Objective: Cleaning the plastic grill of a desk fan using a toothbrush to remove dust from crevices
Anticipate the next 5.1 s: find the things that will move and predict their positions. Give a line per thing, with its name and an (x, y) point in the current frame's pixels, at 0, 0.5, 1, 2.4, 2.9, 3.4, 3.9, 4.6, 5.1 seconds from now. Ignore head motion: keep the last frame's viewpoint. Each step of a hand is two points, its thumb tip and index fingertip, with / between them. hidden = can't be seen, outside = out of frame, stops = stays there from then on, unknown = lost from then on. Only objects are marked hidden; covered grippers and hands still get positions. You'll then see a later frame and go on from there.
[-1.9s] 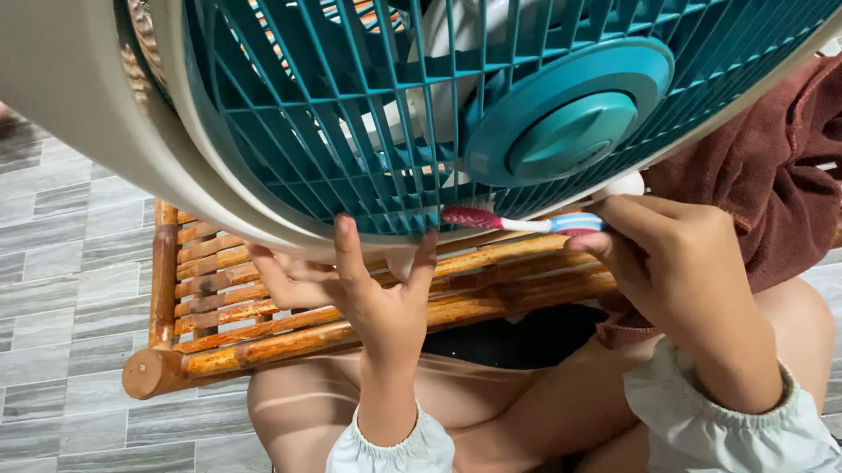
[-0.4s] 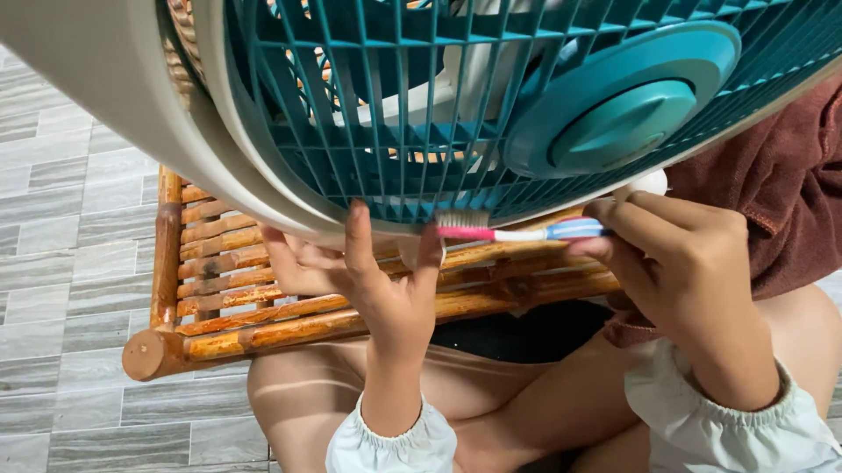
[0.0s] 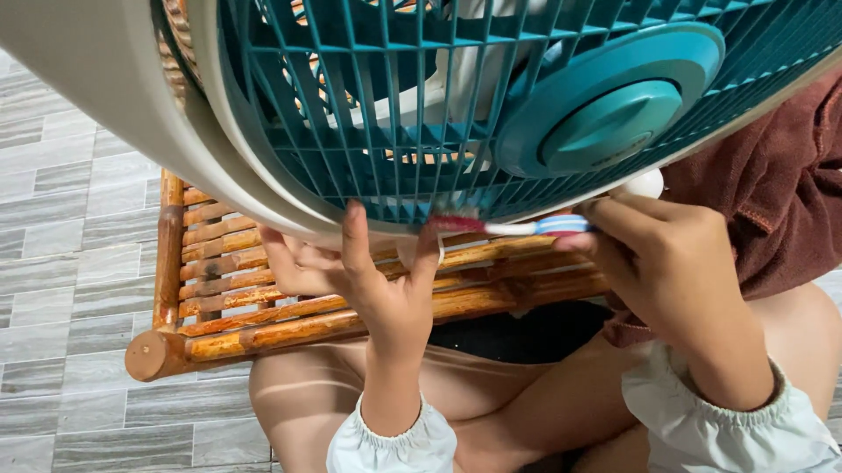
pink, white and blue toothbrush: (531, 227) (545, 223) (545, 220) (556, 217) (544, 225) (524, 231) (556, 219) (550, 218) (544, 221)
right hand: (570, 241)/(578, 215) (575, 240)/(599, 219) (581, 237)/(597, 215) (588, 230)/(608, 207) (593, 243)/(587, 217) (561, 244)/(571, 225) (584, 234)/(613, 222) (583, 231)/(599, 207) (578, 238)/(595, 220)

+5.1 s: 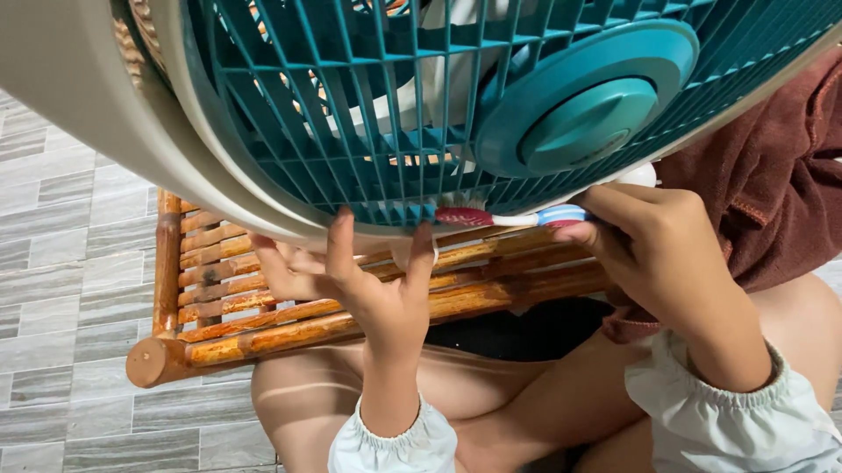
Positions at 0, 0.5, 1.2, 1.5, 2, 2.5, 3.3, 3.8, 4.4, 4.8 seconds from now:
pink, white and blue toothbrush: (534, 219) (532, 219) (540, 215) (540, 217) (537, 222) (556, 209) (554, 214) (583, 201) (572, 203) (564, 216)
round teal fan grille: (583, 109) (589, 105) (586, 106) (583, 107) (584, 108) (573, 113) (572, 116) (564, 114) stops
left hand: (422, 232)/(346, 224) (419, 230)/(346, 226) (417, 230)/(341, 224) (419, 231)/(343, 226) (421, 231)/(347, 226) (417, 230)/(345, 226) (424, 231)/(349, 227) (417, 232)/(346, 227) (413, 220)/(339, 219) (409, 220)/(336, 218)
right hand: (568, 236)/(585, 218) (562, 235)/(583, 221) (573, 227)/(589, 209) (570, 230)/(600, 215) (588, 232)/(603, 221) (584, 222)/(615, 205) (590, 218)/(637, 227) (611, 208)/(643, 204) (602, 212)/(625, 196) (606, 223)/(623, 199)

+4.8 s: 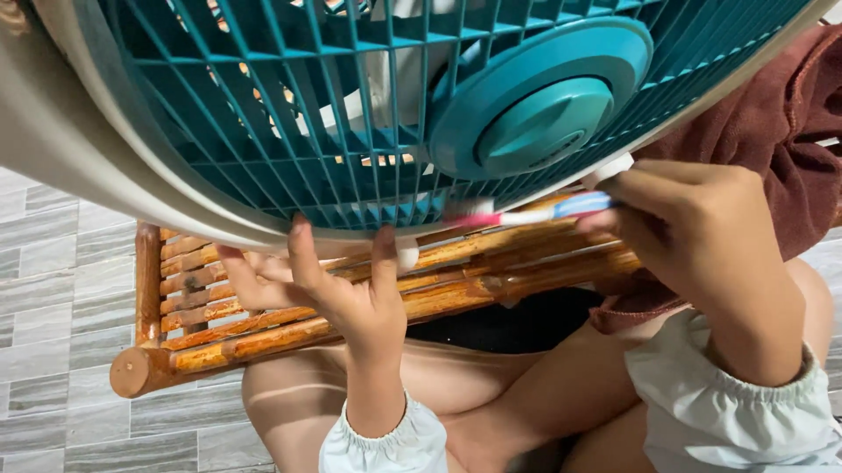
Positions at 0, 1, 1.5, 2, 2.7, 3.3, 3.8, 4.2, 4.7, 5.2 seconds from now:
pink, white and blue toothbrush: (546, 213) (547, 207) (538, 208) (533, 214) (562, 204) (537, 206) (547, 207) (558, 209) (538, 212) (528, 212)
round teal fan grille: (538, 108) (545, 107) (544, 107) (545, 108) (545, 106) (551, 105) stops
left hand: (387, 222)/(305, 224) (387, 222)/(307, 218) (380, 219)/(303, 222) (385, 218)/(306, 221) (391, 229)/(314, 229) (387, 229)/(320, 231) stops
right hand: (590, 219)/(606, 193) (586, 198)/(614, 170) (581, 198)/(604, 159) (583, 193)/(598, 166) (619, 198)/(630, 160) (586, 189)/(607, 167) (605, 188)/(619, 175) (603, 200)/(629, 175) (589, 206)/(608, 184) (588, 193)/(598, 179)

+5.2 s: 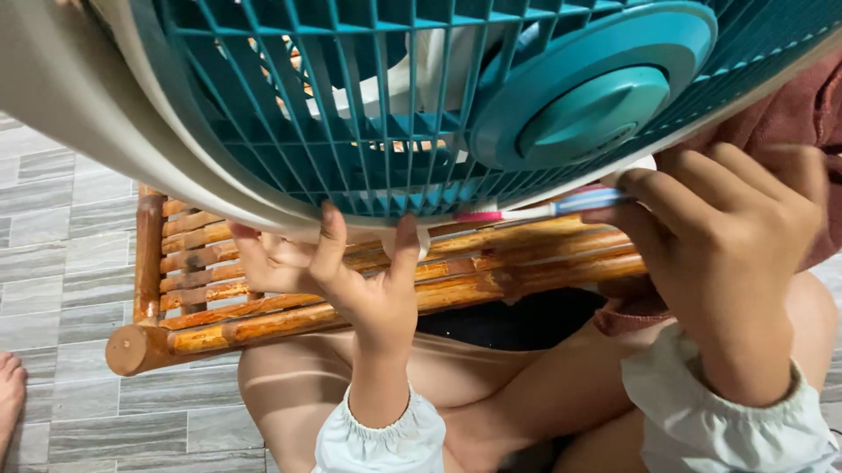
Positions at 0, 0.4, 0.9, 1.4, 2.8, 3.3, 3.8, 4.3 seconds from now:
pink, white and blue toothbrush: (550, 209) (558, 208) (579, 211) (563, 206) (585, 206) (598, 206) (586, 201) (565, 205)
right hand: (613, 192)/(626, 179) (615, 201)/(636, 182) (637, 213)/(650, 187) (616, 201)/(634, 178) (627, 214)/(661, 185) (645, 203)/(675, 187) (635, 214)/(662, 180) (611, 203)/(644, 183)

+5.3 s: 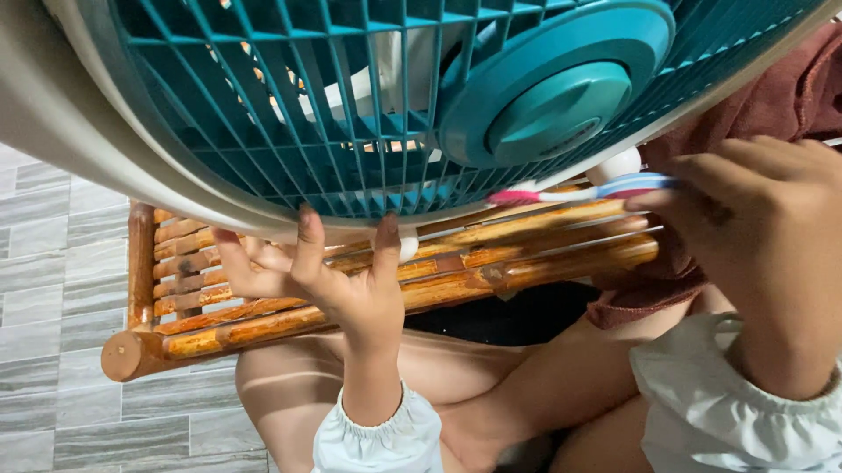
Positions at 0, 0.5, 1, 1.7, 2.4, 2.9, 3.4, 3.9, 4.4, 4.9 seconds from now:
pink, white and blue toothbrush: (591, 192) (592, 188) (588, 191) (591, 201) (575, 197) (584, 208) (574, 257) (560, 249) stops
round teal fan grille: (553, 93) (545, 91) (552, 91) (554, 96) (554, 93) (550, 95) (531, 96) (507, 98) (512, 104) (535, 101)
left hand: (387, 217)/(318, 227) (380, 218)/(311, 229) (383, 215)/(314, 225) (382, 204)/(313, 217) (381, 214)/(309, 221) (380, 214)/(308, 223) (389, 206)/(306, 232) (384, 205)/(301, 235) (391, 209)/(314, 243) (394, 219)/(315, 236)
right hand: (634, 187)/(667, 163) (651, 188)/(670, 156) (641, 195)/(665, 161) (644, 199)/(650, 176) (634, 198)/(651, 168) (630, 210)/(653, 196) (586, 316)/(588, 264) (567, 293)/(570, 236) (562, 293)/(564, 236) (554, 299)/(570, 239)

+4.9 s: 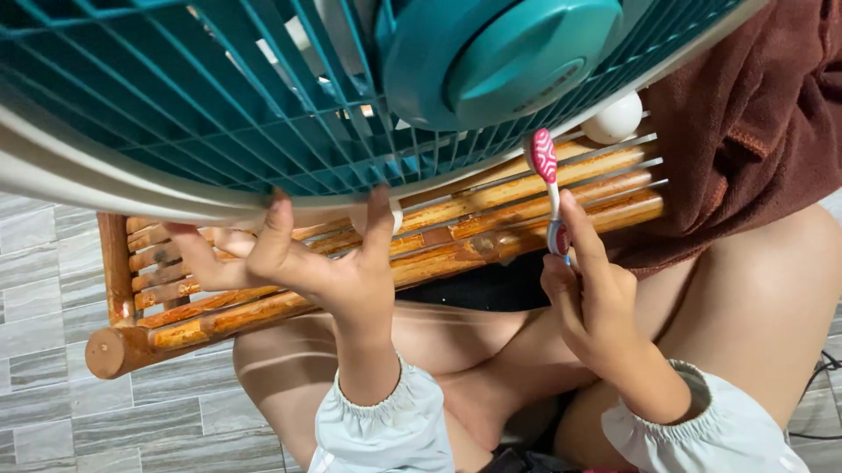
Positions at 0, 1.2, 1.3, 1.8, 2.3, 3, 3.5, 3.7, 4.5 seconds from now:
pink, white and blue toothbrush: (556, 214) (568, 148) (571, 151) (612, 141) (631, 148) (541, 167) (506, 176) (536, 175) (570, 166)
round teal fan grille: (524, 42) (535, 26) (532, 27) (534, 31) (528, 37) (531, 32) (533, 29) (530, 29) (552, 23)
left hand: (376, 190)/(285, 213) (348, 174)/(261, 194) (345, 172)/(257, 193) (414, 195)/(260, 185) (354, 197)/(198, 250) (389, 179)/(241, 206) (331, 191)/(253, 225) (328, 188)/(282, 211) (379, 184)/(284, 204)
right hand: (556, 268)/(570, 202) (634, 129)/(623, 105) (638, 133)/(625, 105) (675, 131)/(659, 91) (683, 145)/(676, 98) (597, 154)/(586, 121) (561, 159)/(567, 129) (617, 164)/(595, 123) (639, 161)/(650, 139)

